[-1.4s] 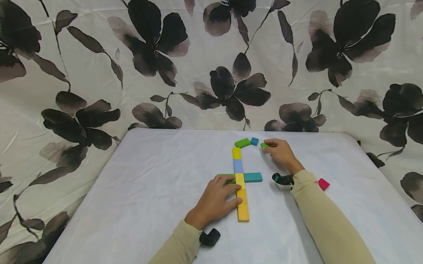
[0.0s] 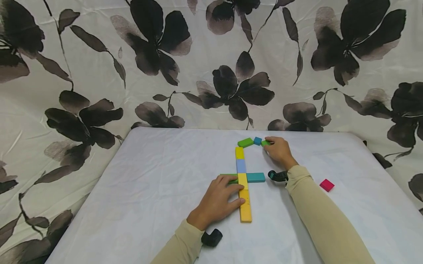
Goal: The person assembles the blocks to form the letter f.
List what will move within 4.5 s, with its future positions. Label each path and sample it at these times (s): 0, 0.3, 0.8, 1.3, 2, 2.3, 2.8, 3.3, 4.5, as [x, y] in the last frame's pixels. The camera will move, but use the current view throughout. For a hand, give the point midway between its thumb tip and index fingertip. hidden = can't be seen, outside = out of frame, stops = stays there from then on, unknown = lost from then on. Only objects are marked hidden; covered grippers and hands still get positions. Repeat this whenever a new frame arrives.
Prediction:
right hand: [259, 141] [259, 141] [259, 142] [264, 144] [268, 150] [269, 155] [276, 163] [290, 168] [319, 171]

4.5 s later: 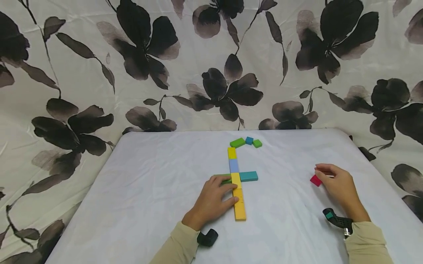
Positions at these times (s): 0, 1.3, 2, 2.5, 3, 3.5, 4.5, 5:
red square block: [316, 180] [315, 176] [304, 171] [292, 169] [286, 165] [283, 160] [273, 153] [267, 150]
right hand: [308, 167] [306, 175] [296, 167] [284, 165] [277, 161] [274, 157] [264, 151] [259, 149]

